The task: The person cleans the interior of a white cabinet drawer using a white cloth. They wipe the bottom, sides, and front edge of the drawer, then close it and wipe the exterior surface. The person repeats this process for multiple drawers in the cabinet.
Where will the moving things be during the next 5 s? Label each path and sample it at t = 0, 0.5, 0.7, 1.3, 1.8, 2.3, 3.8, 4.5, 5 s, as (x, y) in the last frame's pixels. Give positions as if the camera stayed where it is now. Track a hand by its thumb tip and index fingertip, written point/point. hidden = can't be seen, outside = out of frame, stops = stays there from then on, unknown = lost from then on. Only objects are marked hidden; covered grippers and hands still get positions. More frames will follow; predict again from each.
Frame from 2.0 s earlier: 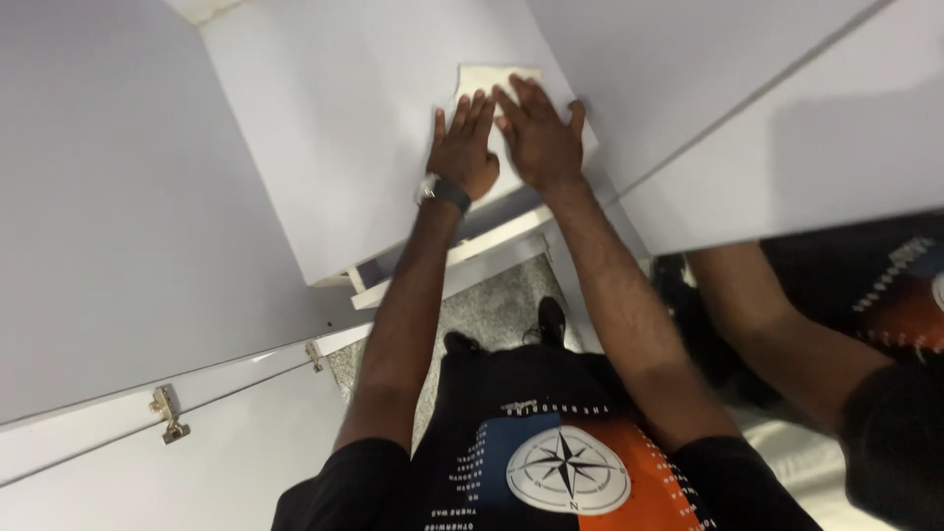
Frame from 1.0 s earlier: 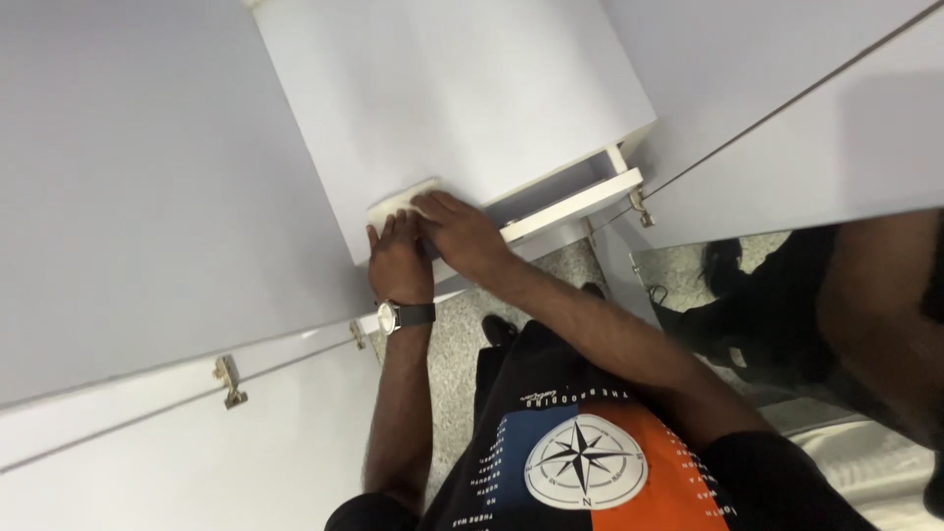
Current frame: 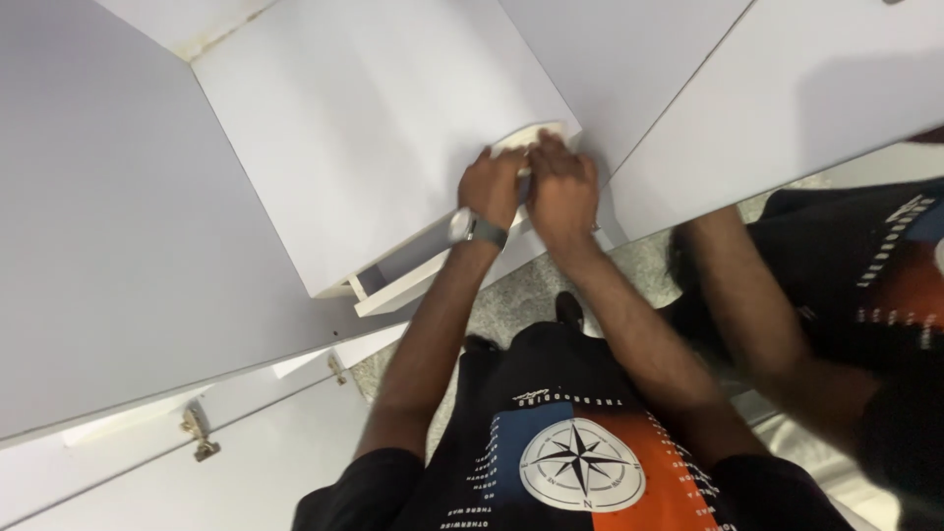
white cloth: (528, 139) (439, 200) (447, 200) (557, 164) (571, 148) (495, 184) (489, 207) (479, 177) (498, 252)
white cabinet drawer: (450, 248) (450, 248) (450, 248) (450, 248) (450, 248) (450, 248) (476, 195) (465, 155) (473, 200)
left hand: (523, 175)/(534, 160) (448, 230)/(452, 209) (448, 229)/(451, 233) (562, 192)/(566, 190) (575, 180)/(573, 176) (486, 185)/(499, 175) (480, 217)/(482, 196) (476, 185)/(470, 182) (494, 260)/(487, 255)
right hand: (541, 170)/(534, 151) (458, 224)/(445, 217) (465, 231)/(450, 224) (586, 192)/(559, 181) (582, 173)/(572, 156) (503, 179)/(495, 172) (486, 222)/(475, 194) (471, 192)/(466, 172) (500, 265)/(489, 246)

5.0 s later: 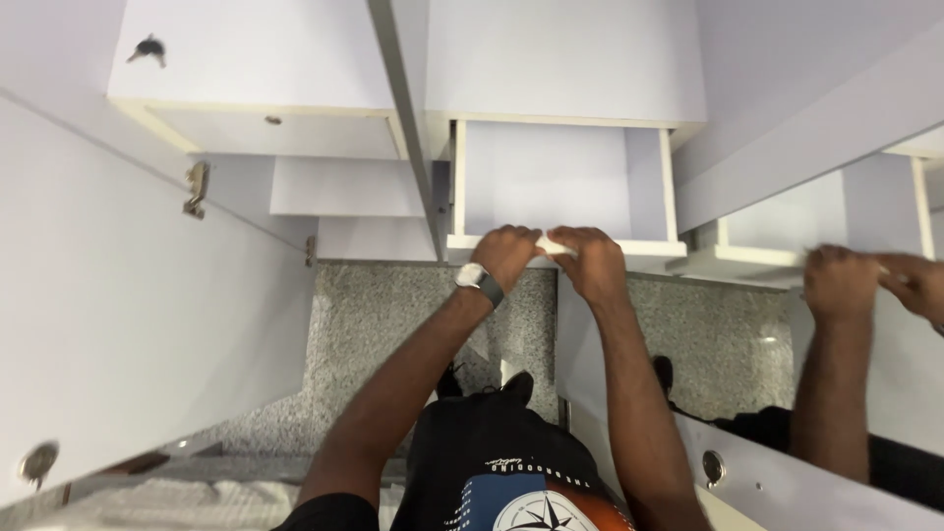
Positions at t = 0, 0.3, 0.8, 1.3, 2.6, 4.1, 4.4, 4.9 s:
white cloth: (550, 245) (568, 309) (604, 433) (641, 502) (577, 217) (560, 205) stops
white cabinet drawer: (563, 186) (570, 235) (604, 336) (628, 362) (641, 346) stops
left hand: (540, 250)/(532, 241) (544, 315)/(545, 292) (583, 438)/(579, 434) (599, 487)/(595, 480) (582, 256)/(567, 226) (563, 235)/(562, 220) (560, 229)/(556, 211) (565, 235)/(564, 233)
right hand: (550, 258)/(550, 235) (564, 326)/(564, 301) (599, 449)/(595, 425) (623, 508)/(614, 482) (595, 204)/(596, 201) (556, 194)/(564, 203) (560, 193)/(567, 202) (560, 203)/(569, 214)

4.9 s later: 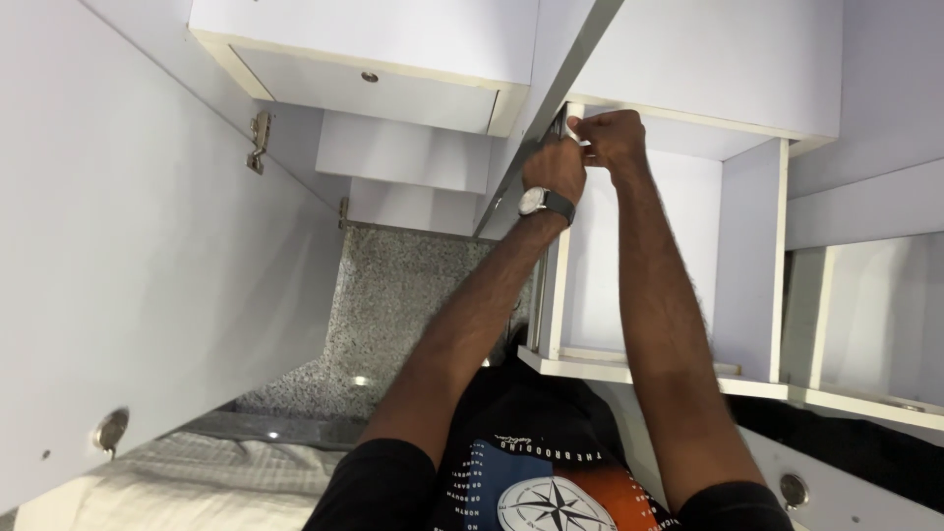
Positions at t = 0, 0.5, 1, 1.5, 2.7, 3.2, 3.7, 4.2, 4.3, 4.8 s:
white cloth: (574, 124) (541, 164) (493, 284) (491, 315) (641, 390) (779, 317) (746, 273) (730, 63) (722, 58) (707, 59)
left hand: (574, 154)/(572, 153) (550, 194)/(522, 198) (494, 300)/(479, 315) (476, 337)/(473, 341) (623, 403)/(618, 399) (746, 332)/(745, 323) (707, 268)/(723, 274) (706, 40)/(724, 24) (691, 53)/(712, 47) (687, 64)/(713, 51)
right hand: (570, 118)/(579, 132) (539, 163)/(553, 176) (491, 276)/(506, 290) (495, 309)/(506, 287) (643, 409)/(644, 395) (778, 337)/(785, 326) (767, 292)/(774, 290) (710, 86)/(720, 89) (714, 84)/(723, 83) (706, 79)/(714, 65)

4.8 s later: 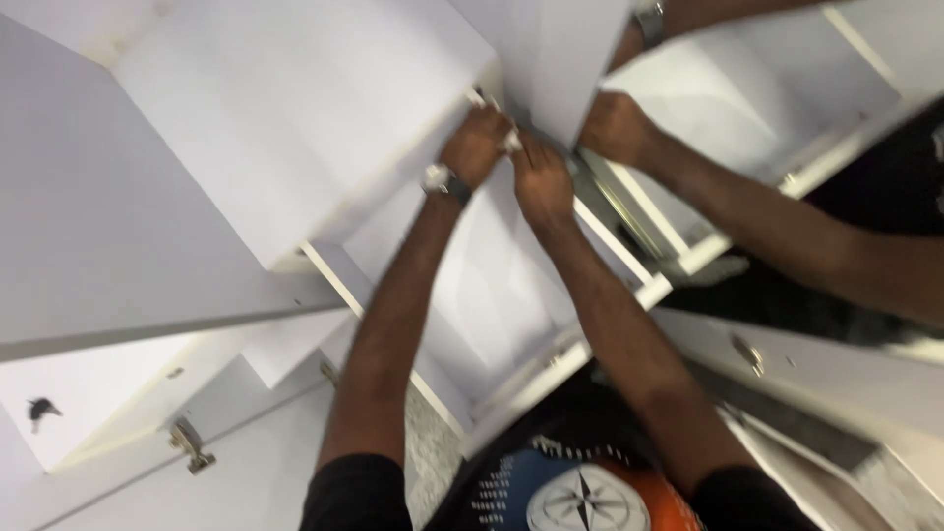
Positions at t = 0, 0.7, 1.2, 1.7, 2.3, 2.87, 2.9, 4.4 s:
white cloth: (510, 140) (583, 228) (666, 266) (690, 278) (672, 296) (550, 271) (543, 267) (515, 226)
left hand: (503, 149)/(513, 128) (571, 220)/(574, 217) (647, 265)/(658, 259) (699, 285)/(717, 268) (667, 331)/(692, 309) (535, 273)/(533, 258) (531, 271)/(527, 253) (529, 255)/(529, 229)
right hand: (518, 156)/(513, 145) (600, 248)/(590, 233) (676, 283)/(670, 275) (694, 307)/(693, 308) (686, 326)/(684, 325) (572, 266)/(555, 252) (569, 261)/(550, 248) (537, 247)/(544, 251)

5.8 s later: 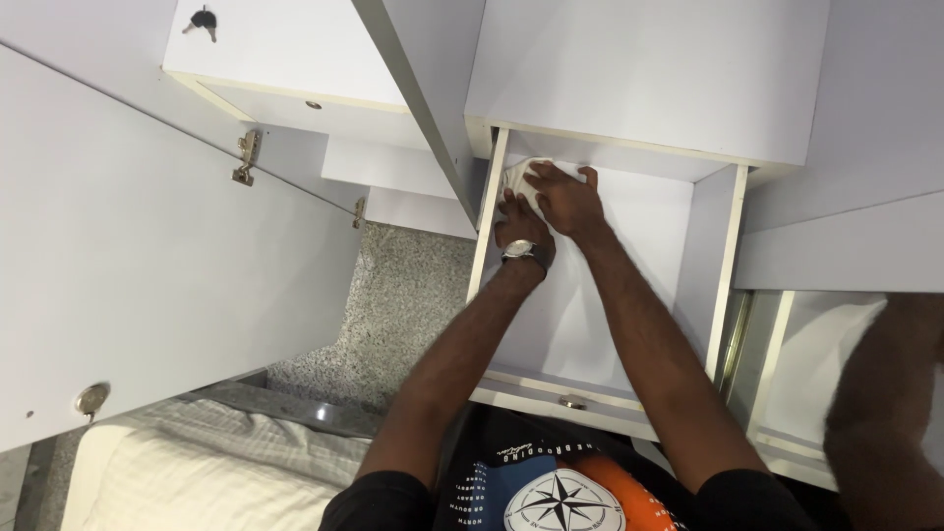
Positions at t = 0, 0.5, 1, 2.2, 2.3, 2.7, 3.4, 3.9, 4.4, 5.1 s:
white cloth: (525, 183) (515, 243) (571, 237) (598, 307) (592, 310) (536, 316) (536, 363) (539, 387) (589, 387) (617, 443)
left hand: (538, 228)/(517, 194) (517, 299)/(510, 261) (562, 282)/(568, 248) (561, 340)/(573, 310) (557, 339)/(568, 314) (507, 345)/(500, 337) (516, 370)/(519, 349) (518, 402)/(520, 388) (561, 403)/(563, 396) (601, 449)/(599, 448)
right hand: (541, 200)/(529, 177) (528, 268)/(520, 244) (594, 261)/(590, 242) (614, 340)/(626, 328) (610, 345)/(621, 337) (564, 336)/(559, 310) (544, 363)/(535, 362) (548, 396)/(541, 386) (618, 377)/(612, 369) (637, 458)/(641, 464)

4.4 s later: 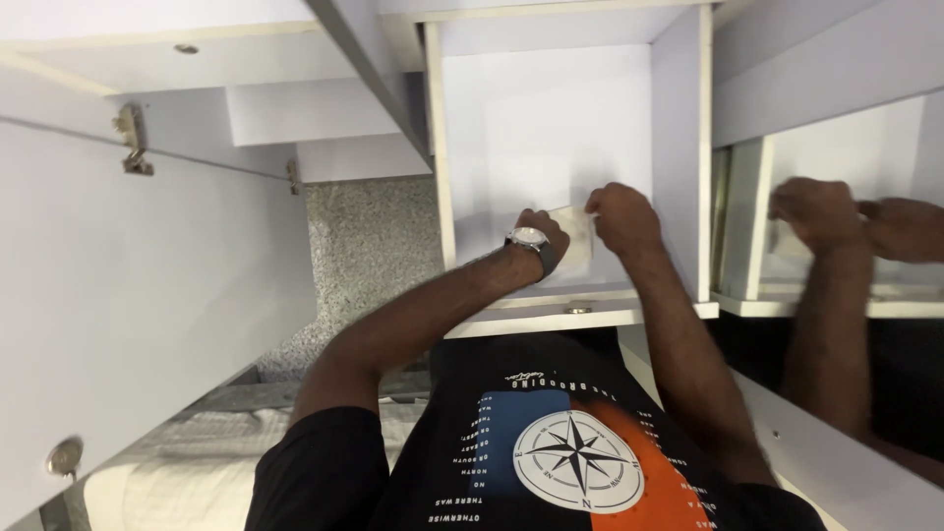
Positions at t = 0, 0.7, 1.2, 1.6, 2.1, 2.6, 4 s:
white cloth: (569, 236) (600, 285) (619, 324) (580, 334) (503, 346) (551, 336) (542, 279)
left hand: (543, 256)/(544, 250) (585, 292)/(583, 293) (616, 332)/(594, 330) (565, 342)/(563, 338) (494, 334)/(489, 336) (535, 316)/(536, 318) (524, 289)/(525, 283)
right hand: (598, 221)/(592, 213) (620, 295)/(624, 301) (632, 327)/(633, 330) (594, 340)/(589, 331) (498, 355)/(506, 334) (561, 338)/(554, 330) (551, 289)/(544, 279)

